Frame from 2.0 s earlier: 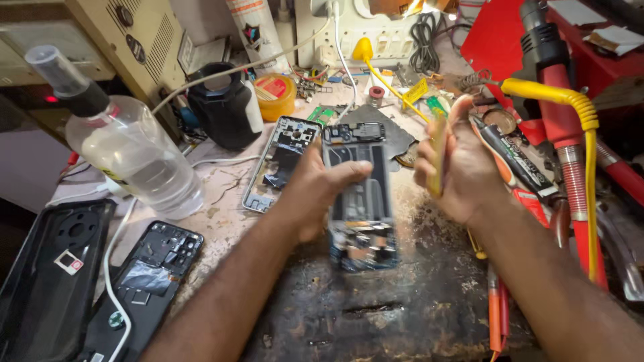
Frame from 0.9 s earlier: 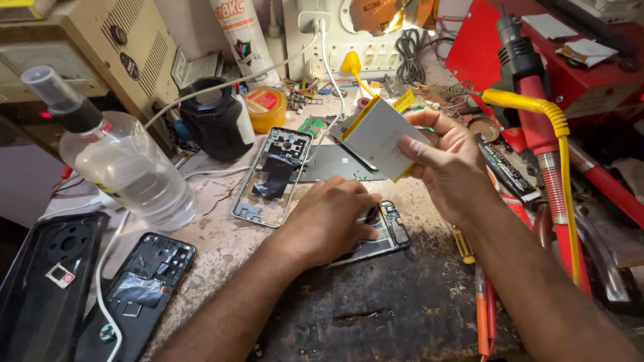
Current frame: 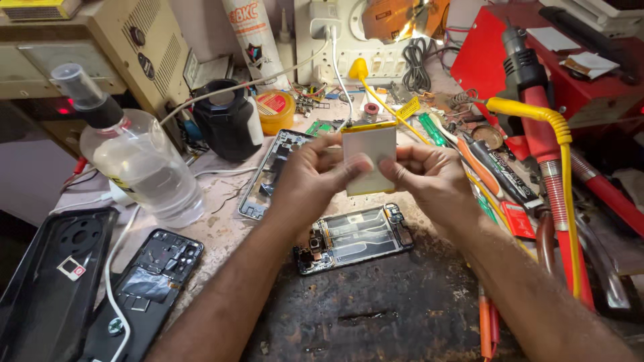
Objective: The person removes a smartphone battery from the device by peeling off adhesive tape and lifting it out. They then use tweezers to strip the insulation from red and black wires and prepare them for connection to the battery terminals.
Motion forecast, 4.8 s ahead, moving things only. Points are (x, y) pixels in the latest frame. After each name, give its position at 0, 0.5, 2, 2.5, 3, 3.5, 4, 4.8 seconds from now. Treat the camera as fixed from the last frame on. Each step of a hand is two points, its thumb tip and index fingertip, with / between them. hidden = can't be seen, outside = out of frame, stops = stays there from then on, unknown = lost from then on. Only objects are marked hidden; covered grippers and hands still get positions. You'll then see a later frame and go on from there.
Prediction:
silver battery with yellow edges: (369, 158) (376, 171) (358, 156) (363, 156) (378, 159) (377, 153) (370, 181) (372, 189)
left hand: (366, 166)/(358, 144) (370, 177)/(366, 160) (357, 173)/(353, 158) (368, 184)/(357, 159) (369, 177)/(356, 147) (363, 164)/(363, 150) (363, 158)/(368, 157) (353, 153)/(363, 165)
right hand: (384, 163)/(375, 160) (390, 158)/(390, 160) (376, 177)/(361, 162) (399, 153)/(374, 143) (394, 151)/(385, 135) (427, 152)/(390, 138) (392, 161)/(382, 155) (406, 145)/(380, 161)

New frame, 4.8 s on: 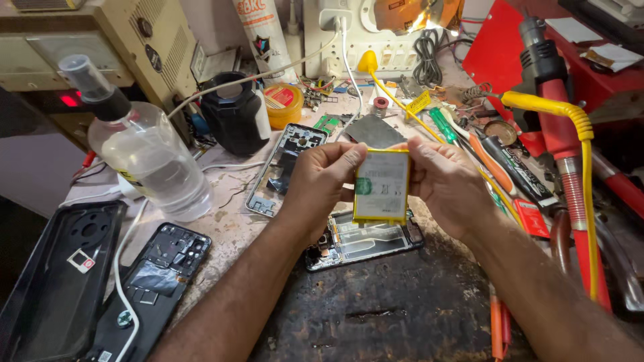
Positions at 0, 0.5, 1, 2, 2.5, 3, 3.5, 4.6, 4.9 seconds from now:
silver battery with yellow edges: (381, 185) (381, 184) (380, 169) (378, 175) (388, 181) (379, 172) (377, 158) (365, 150) (364, 151)
left hand: (363, 148)/(373, 161) (359, 143)/(373, 166) (367, 159)/(357, 143) (376, 165)/(375, 152) (379, 167)/(382, 167) (365, 157)/(376, 160) (371, 161)/(373, 149) (376, 179)/(356, 136) (380, 181)/(366, 139)
right hand: (417, 140)/(390, 156) (412, 145)/(392, 164) (408, 148)/(391, 150) (400, 153)/(386, 165) (408, 142)/(390, 151) (422, 141)/(390, 159) (403, 151)/(390, 171) (399, 157)/(388, 173) (388, 160)/(389, 181)

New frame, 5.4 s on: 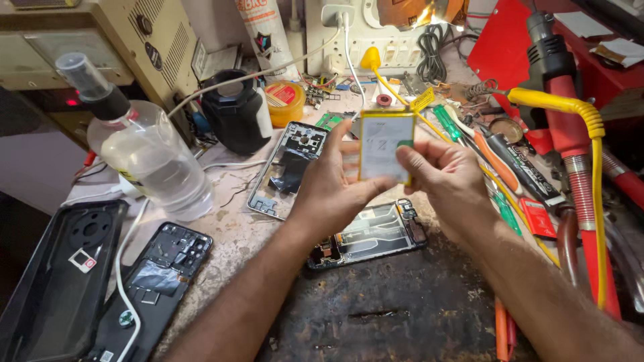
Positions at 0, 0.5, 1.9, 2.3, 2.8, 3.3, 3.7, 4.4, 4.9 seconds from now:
opened smartphone body: (367, 234) (367, 234) (360, 246) (386, 232) (400, 210) (411, 213) stops
silver battery with yellow edges: (386, 147) (387, 158) (330, 125) (318, 158) (342, 239) (365, 222) (377, 264) (377, 271) (377, 271)
black wire: hidden hidden hidden hidden hidden hidden hidden (102, 163) (105, 179)
left hand: (389, 178)/(349, 118) (375, 164)/(377, 147) (330, 135)/(317, 115) (313, 135)/(303, 124) (345, 218)/(343, 197) (361, 208)/(344, 190) (350, 247)/(318, 223) (79, 153)/(78, 152) (85, 172)/(93, 164)
right hand: (398, 151)/(389, 156) (396, 164)/(390, 137) (374, 286)/(359, 224) (395, 265)/(380, 203) (413, 238)/(407, 186) (389, 261)/(377, 192) (381, 298)/(371, 241) (396, 257)/(401, 242) (399, 251)/(400, 242)

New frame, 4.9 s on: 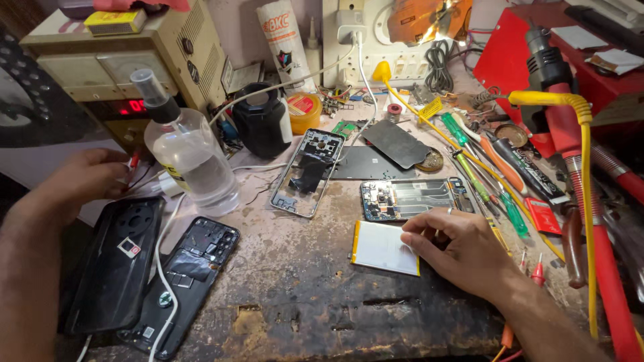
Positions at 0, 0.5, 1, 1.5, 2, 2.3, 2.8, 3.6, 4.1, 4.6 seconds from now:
red wire: (131, 171) (110, 169) (37, 184) (135, 194) (246, 206) (305, 219) (391, 346) (443, 277) (482, 255) (461, 255)
black wire: (141, 179) (127, 181) (115, 183) (91, 170) (51, 148) (305, 214) (319, 299) (265, 303) (457, 176) (311, 290)
left hand: (125, 172)/(131, 166) (96, 185)/(81, 181) (58, 175)/(31, 151) (183, 189)/(165, 142) (170, 134)/(185, 136) (124, 158)/(141, 157) (292, 316)/(286, 259) (398, 223)/(412, 182) (354, 186)/(355, 168) (374, 204)/(366, 173)
right hand: (408, 239)/(409, 232) (409, 238)/(409, 231) (405, 239)/(403, 227) (346, 324)/(345, 237) (406, 231)/(405, 197) (534, 199)/(531, 180) (561, 210)/(538, 193) (401, 211)/(413, 196) (412, 197)/(414, 205) (389, 196)/(378, 193)

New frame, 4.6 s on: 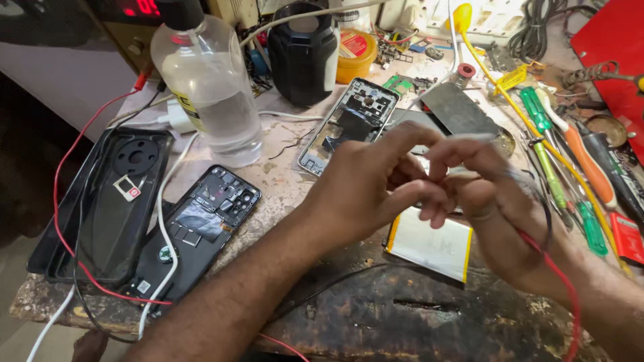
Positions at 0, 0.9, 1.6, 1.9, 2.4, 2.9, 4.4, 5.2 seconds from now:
red wire: (569, 292) (600, 271) (544, 279) (551, 255) (453, 265) (431, 217) (473, 287) (476, 323)
black wire: (337, 282) (416, 283) (445, 297) (522, 272) (424, 260) (399, 213) (401, 263) (386, 267)
dark metal tweezers: hidden hidden hidden hidden hidden hidden (584, 113) (484, 134)
left hand: (439, 191)/(435, 148) (420, 217)/(431, 218) (439, 205)/(441, 208) (428, 201)/(427, 210) (454, 115)/(453, 114) (410, 123)/(402, 136) (439, 159)/(441, 154) (443, 161)/(445, 160)
right hand: (478, 189)/(445, 177) (576, 173)/(453, 136) (436, 211)/(436, 166) (473, 175)/(440, 192) (565, 108)/(529, 126) (573, 142)/(567, 142) (544, 187)/(582, 207) (467, 184)/(522, 206)

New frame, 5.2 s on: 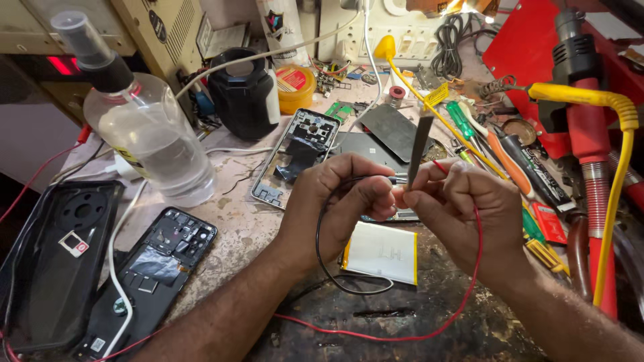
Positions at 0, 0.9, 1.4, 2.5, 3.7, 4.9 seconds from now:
red wire: (438, 330) (441, 326) (445, 325) (470, 312) (471, 283) (452, 267)
black wire: (347, 290) (356, 294) (358, 299) (382, 280) (400, 258) (403, 248)
dark metal tweezers: (418, 151) (419, 149) (372, 147) (352, 189) (340, 174) (338, 177)
left hand: (384, 181)/(388, 179) (389, 187)/(390, 182) (389, 192)/(385, 183) (382, 200)/(385, 204) (380, 191)/(380, 193) (375, 190)/(380, 183)
right hand: (412, 198)/(460, 212) (407, 199)/(454, 214) (406, 205)/(437, 212) (404, 205)/(398, 193) (487, 143)/(495, 139) (462, 151)/(467, 134)

